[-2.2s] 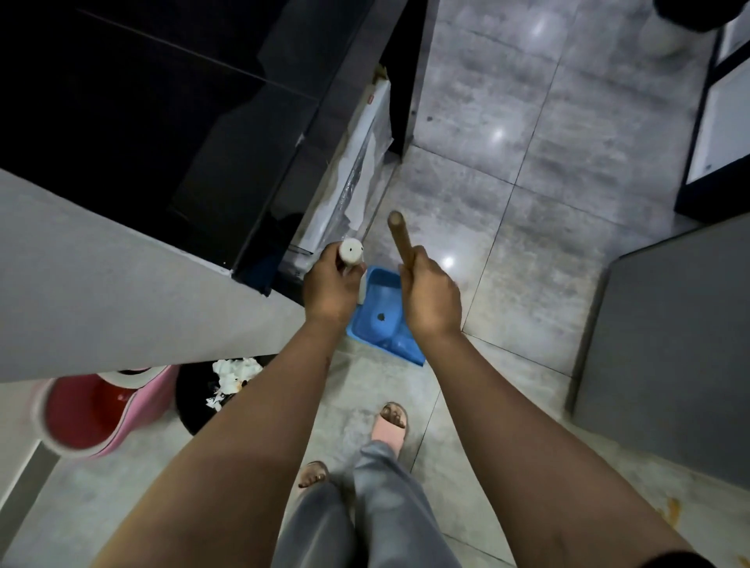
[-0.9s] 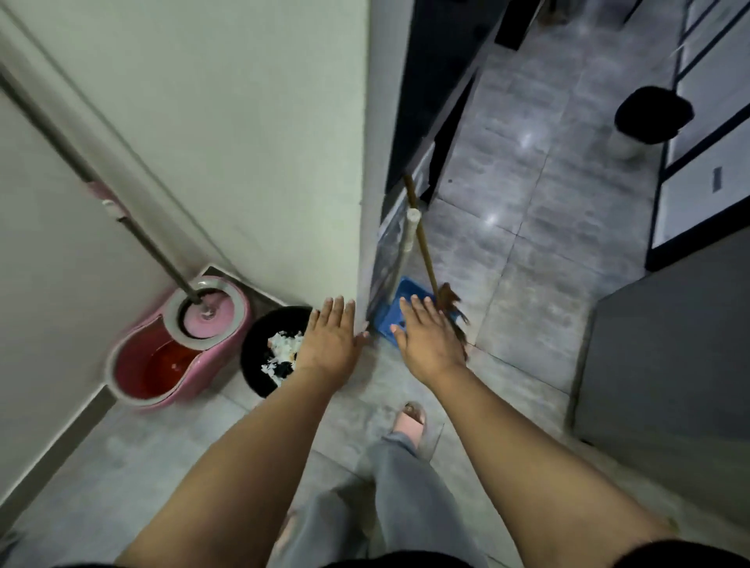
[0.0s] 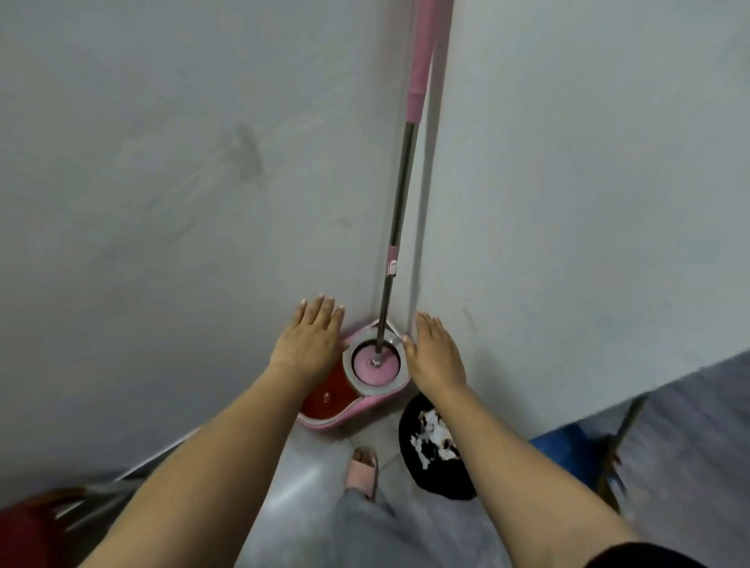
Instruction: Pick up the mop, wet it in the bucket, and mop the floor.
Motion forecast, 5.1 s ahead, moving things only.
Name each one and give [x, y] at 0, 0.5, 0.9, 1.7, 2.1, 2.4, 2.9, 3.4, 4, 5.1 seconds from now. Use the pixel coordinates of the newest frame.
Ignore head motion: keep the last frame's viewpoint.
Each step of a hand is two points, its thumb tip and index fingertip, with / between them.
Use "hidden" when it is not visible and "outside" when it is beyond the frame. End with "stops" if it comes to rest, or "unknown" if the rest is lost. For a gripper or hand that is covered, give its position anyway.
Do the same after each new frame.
pink spin mop: [393, 261] [393, 261] [384, 257] [292, 345] [285, 378] [273, 375] [284, 361] [378, 434] outside outside
left hand: [345, 335]/[339, 298] [391, 209]/[412, 186] [389, 189]/[398, 185] [216, 326]/[217, 317] [205, 385]/[181, 399] [179, 387]/[149, 402] [150, 378]/[123, 397] [244, 430]/[210, 428] outside outside
right hand: [409, 334]/[422, 310] [385, 241]/[404, 224] [377, 249]/[399, 227] [253, 344]/[272, 325] [236, 374]/[261, 370] [212, 376]/[248, 372] [211, 371]/[256, 365] [313, 429]/[348, 444] outside outside

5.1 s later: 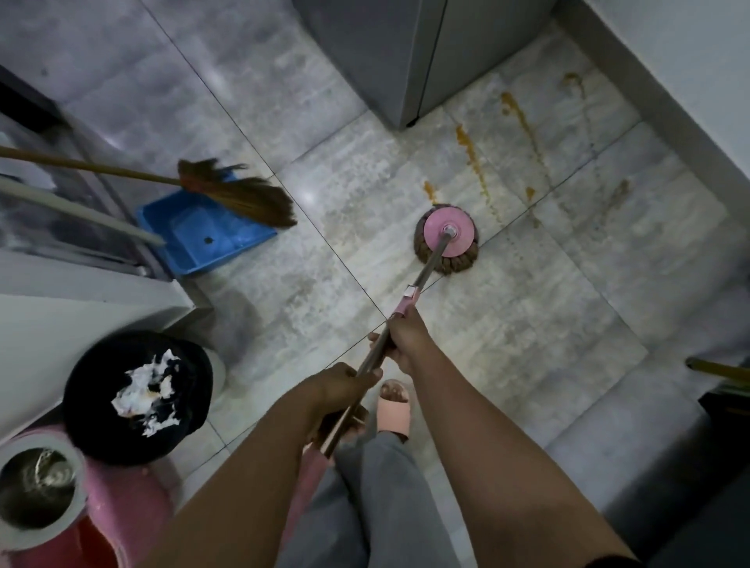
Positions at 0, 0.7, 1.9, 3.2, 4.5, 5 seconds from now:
pink spin mop: [407, 301] [386, 317] [405, 245] [490, 136] [430, 185] [522, 124]
left hand: [382, 370]/[364, 387] [309, 422]/[300, 467] [348, 341]/[351, 381] [465, 203]/[478, 231] [378, 252]/[376, 287] [484, 176]/[490, 202]
right hand: [393, 323]/[400, 304] [356, 352]/[372, 334] [384, 286]/[397, 273] [482, 167]/[471, 177] [413, 216]/[409, 218] [499, 162]/[492, 166]

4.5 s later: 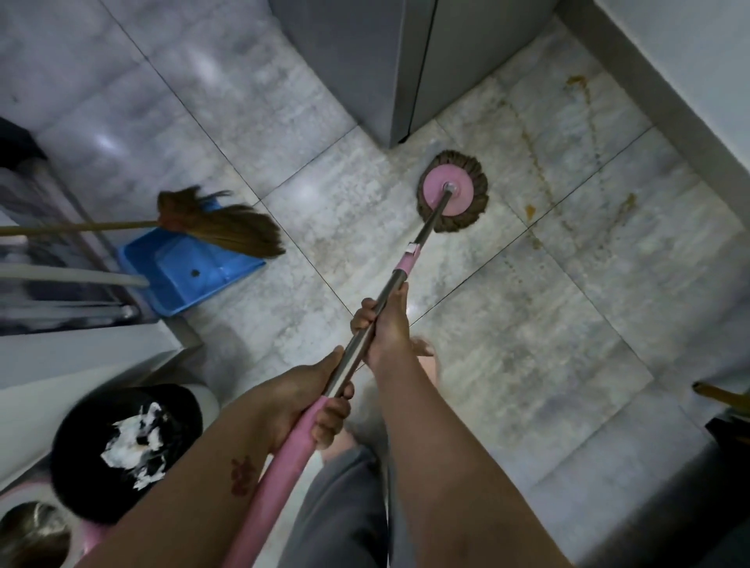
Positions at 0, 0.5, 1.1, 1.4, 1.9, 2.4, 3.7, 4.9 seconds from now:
pink spin mop: [409, 258] [511, 180] [550, 129] [480, 176] [514, 141] [607, 73] [632, 186] [677, 230]
left hand: [349, 346]/[346, 396] [468, 249]/[472, 286] [519, 188]/[526, 221] [445, 252]/[453, 289] [484, 212]/[494, 246] [586, 126]/[598, 150] [595, 239]/[594, 271] [643, 291]/[656, 329]
right hand: [393, 282]/[391, 278] [488, 214]/[481, 213] [528, 163]/[516, 174] [458, 206]/[450, 207] [491, 175]/[484, 177] [582, 109]/[572, 115] [596, 218]/[595, 215] [631, 256]/[626, 249]

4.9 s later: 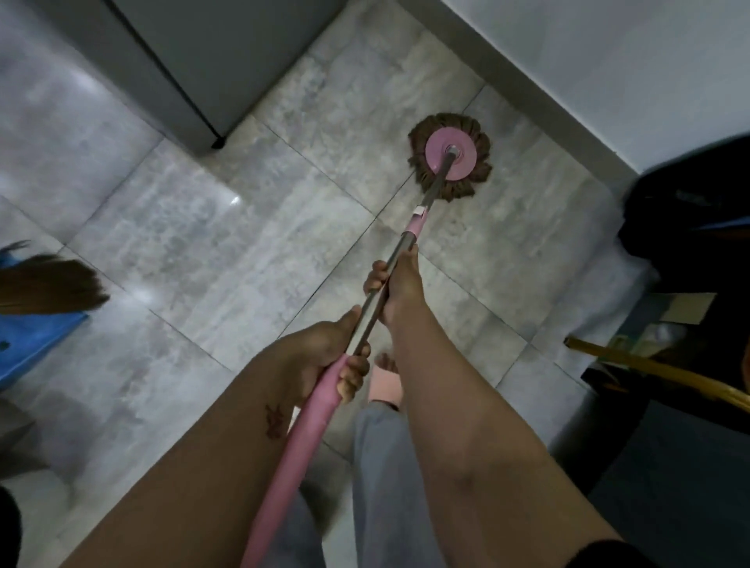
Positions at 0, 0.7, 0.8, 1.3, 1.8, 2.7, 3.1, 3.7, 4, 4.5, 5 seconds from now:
pink spin mop: [416, 221] [443, 261] [411, 301] [387, 333] [567, 249] [485, 198] [436, 340] [232, 469] [326, 428] [370, 445] [130, 492]
left hand: [366, 306]/[364, 354] [383, 345]/[375, 395] [339, 389]/[328, 441] [302, 436]/[281, 502] [518, 308]/[514, 350] [444, 278]/[445, 321] [373, 424]/[364, 483] outside [250, 542]/outside [299, 544]/outside outside
right hand: [402, 250]/[407, 241] [422, 288]/[428, 277] [391, 322]/[394, 309] [361, 355]/[368, 338] [535, 273]/[523, 274] [459, 229]/[462, 222] [420, 356]/[426, 341] [210, 494]/[225, 466] [314, 434]/[323, 412] [367, 441]/[366, 427] [145, 482]/[163, 459]

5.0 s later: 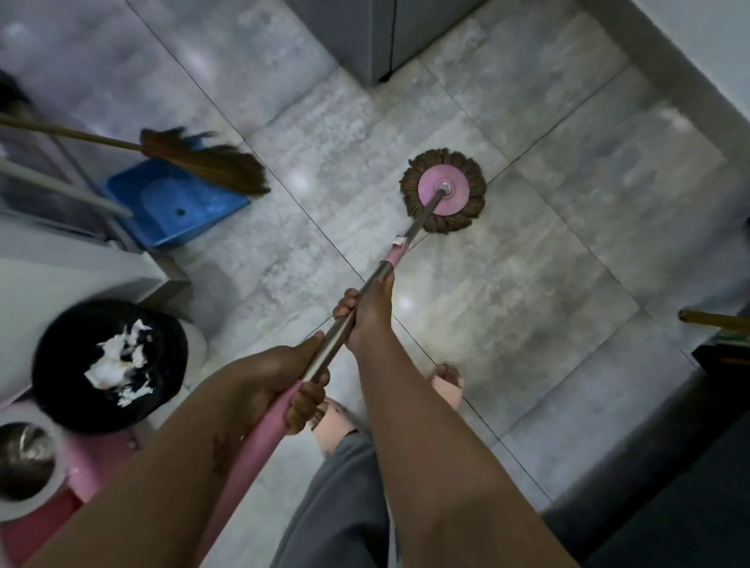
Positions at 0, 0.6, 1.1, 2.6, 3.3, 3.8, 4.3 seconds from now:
pink spin mop: [396, 251] [552, 131] [495, 118] [368, 111] [203, 117] outside [188, 28]
left hand: [331, 334]/[321, 382] [509, 183]/[512, 212] [454, 178]/[463, 205] [336, 178]/[339, 209] [177, 198]/[182, 227] [157, 42]/[166, 52] [173, 93]/[174, 113]
right hand: [378, 270]/[378, 268] [527, 169]/[524, 167] [479, 153]/[474, 159] [369, 146]/[363, 159] [226, 160]/[231, 158] [196, 35]/[193, 32] [216, 77]/[216, 74]

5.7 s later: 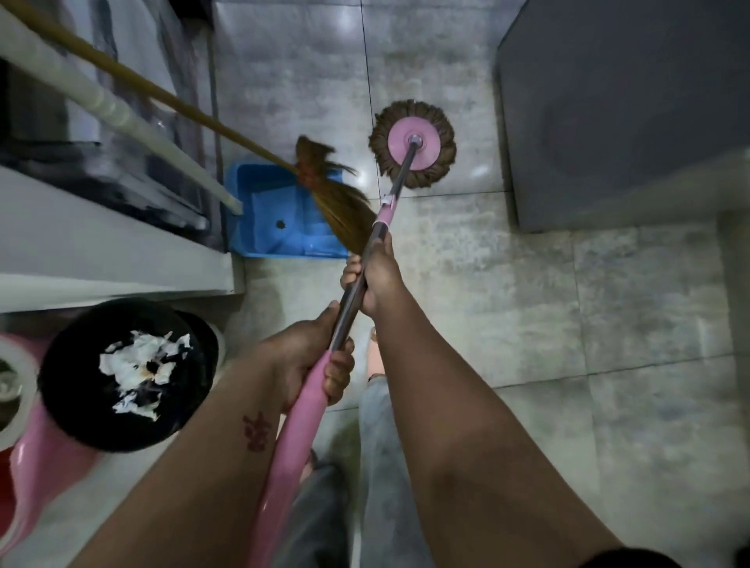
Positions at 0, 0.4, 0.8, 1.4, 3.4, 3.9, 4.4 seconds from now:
pink spin mop: [386, 212] [377, 380] [476, 414] [689, 370] [593, 407] [735, 381] outside
left hand: [346, 300]/[348, 350] [292, 485]/[269, 567] [394, 504]/outside [659, 423]/[664, 473] unknown
right hand: [375, 237]/[370, 228] [357, 383]/[358, 370] [437, 411]/[438, 394] [642, 369]/[623, 358] [569, 431]/[565, 415] [676, 375]/[665, 365] [692, 413]/[683, 403]

